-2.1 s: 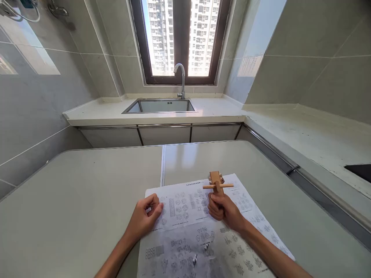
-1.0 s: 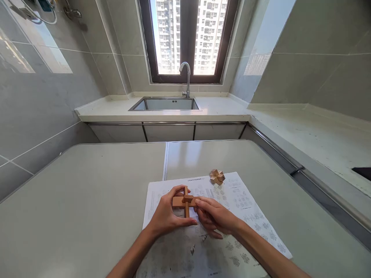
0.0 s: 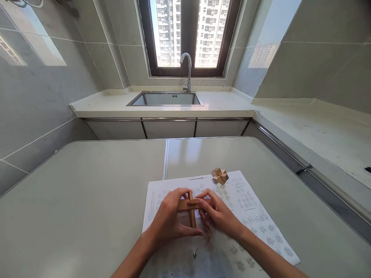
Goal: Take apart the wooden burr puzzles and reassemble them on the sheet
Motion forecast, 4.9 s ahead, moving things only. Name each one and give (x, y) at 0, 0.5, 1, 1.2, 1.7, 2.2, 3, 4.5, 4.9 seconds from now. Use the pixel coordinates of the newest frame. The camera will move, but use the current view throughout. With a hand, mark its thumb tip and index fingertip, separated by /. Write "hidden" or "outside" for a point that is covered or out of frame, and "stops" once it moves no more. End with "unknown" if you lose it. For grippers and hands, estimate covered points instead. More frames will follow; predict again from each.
flat slotted wooden cross puzzle: (190, 205) (188, 195) (181, 194) (183, 196) (188, 198) (193, 204) (199, 199) (195, 197) (195, 198)
left hand: (202, 235)/(193, 195) (195, 213)/(190, 188) (165, 187)/(189, 191) (168, 188)/(190, 189) (176, 192)/(194, 191) (189, 206)/(198, 192) (197, 208)/(201, 193) (185, 199)/(185, 210) (182, 200)/(177, 210)
right hand: (199, 199)/(199, 202) (213, 183)/(211, 185) (204, 191)/(204, 194) (202, 196)/(201, 197) (204, 194)/(201, 185) (197, 211)/(192, 192) (204, 203)/(198, 187) (208, 191)/(198, 186) (207, 192)/(198, 190)

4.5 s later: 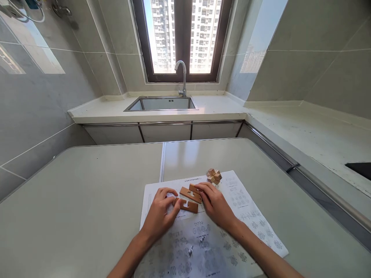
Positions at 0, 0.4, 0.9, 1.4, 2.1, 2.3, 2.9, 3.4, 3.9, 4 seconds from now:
flat slotted wooden cross puzzle: (190, 198) (190, 199) (189, 211) (187, 206) (157, 190) (159, 190) (153, 192) stops
left hand: (180, 200)/(180, 210) (177, 200)/(173, 211) (188, 213)/(190, 201) (190, 220)/(189, 196) (164, 191)/(149, 182) (166, 192)/(159, 181) (179, 213)/(176, 224) (181, 212)/(177, 222) stops
right hand: (202, 191)/(193, 187) (201, 193)/(192, 190) (196, 199)/(187, 194) (199, 197)/(193, 187) (199, 198)/(193, 191) (199, 198)/(192, 194) (199, 199)/(193, 204) stops

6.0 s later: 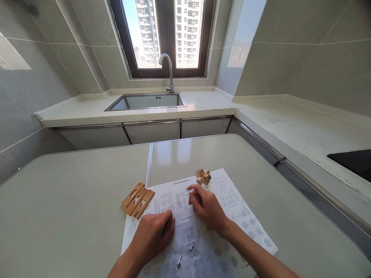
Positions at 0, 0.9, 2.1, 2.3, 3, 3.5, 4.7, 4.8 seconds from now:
chunky light wooden burr puzzle: (203, 177) (203, 179) (172, 220) (171, 227) (173, 234) (172, 234) (169, 228) (169, 228)
left hand: (171, 218)/(165, 231) (169, 221)/(163, 235) (175, 242)/(173, 209) (171, 248)/(176, 213) (174, 268)/(177, 221) (159, 275)/(180, 218) (163, 260)/(178, 214) (165, 260)/(179, 215)
right hand: (191, 195)/(186, 192) (202, 178)/(205, 177) (177, 223)/(173, 229) (174, 235)/(171, 240) (167, 244)/(178, 246) (172, 249)/(173, 254) (167, 236)/(176, 249) (166, 239)/(175, 248)

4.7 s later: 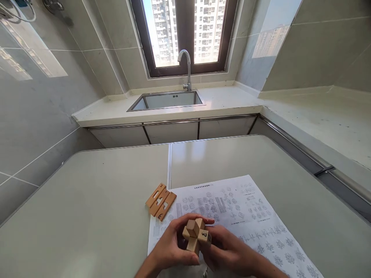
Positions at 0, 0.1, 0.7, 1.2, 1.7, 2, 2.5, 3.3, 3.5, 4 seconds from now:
chunky light wooden burr puzzle: (196, 234) (197, 235) (195, 229) (197, 225) (195, 234) (194, 235) (198, 237) (199, 222) (197, 223) (194, 217)
left hand: (197, 272)/(206, 221) (200, 273)/(208, 223) (203, 259)/(205, 217) (210, 250)/(202, 210) (211, 264)/(203, 222) (210, 267)/(203, 223) (198, 277)/(205, 223) (206, 253)/(198, 207) (208, 250)/(198, 209) (193, 225)/(188, 202)
right hand: (198, 246)/(206, 259) (197, 248)/(205, 257) (198, 243)/(198, 247) (203, 227)/(204, 237) (200, 248)/(201, 255) (199, 250)/(200, 254) (207, 225)/(208, 263) (207, 227)/(198, 233) (203, 227)/(202, 235) (204, 224)/(207, 234)

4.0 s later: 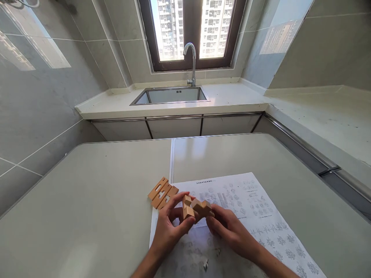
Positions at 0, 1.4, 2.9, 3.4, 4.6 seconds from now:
chunky light wooden burr puzzle: (197, 209) (204, 205) (200, 209) (195, 205) (187, 205)
left hand: (196, 216)/(191, 195) (196, 217)/(198, 216) (205, 219)/(196, 248) (200, 219)/(185, 234) (189, 220)/(187, 232)
right hand: (207, 216)/(209, 226) (209, 212)/(207, 219) (209, 210)/(203, 205) (209, 207)/(205, 197) (203, 218)/(198, 206)

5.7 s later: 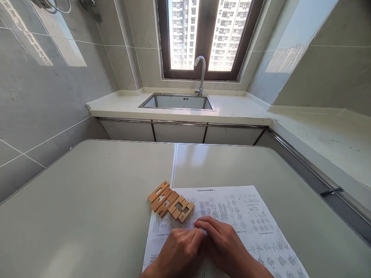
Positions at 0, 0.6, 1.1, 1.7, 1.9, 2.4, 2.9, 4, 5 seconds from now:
left hand: (198, 237)/(200, 253) (198, 244)/(203, 255) (198, 244)/(203, 254) (199, 243)/(203, 254) (199, 244)/(203, 254) (199, 243)/(204, 254) (195, 233)/(197, 239) (164, 213)/(160, 197) (165, 219)/(167, 202)
right hand: (208, 234)/(195, 227) (206, 233)/(197, 235) (206, 233)/(197, 236) (206, 233)/(197, 236) (206, 233)/(197, 236) (206, 234)/(197, 236) (207, 231)/(198, 237) outside outside

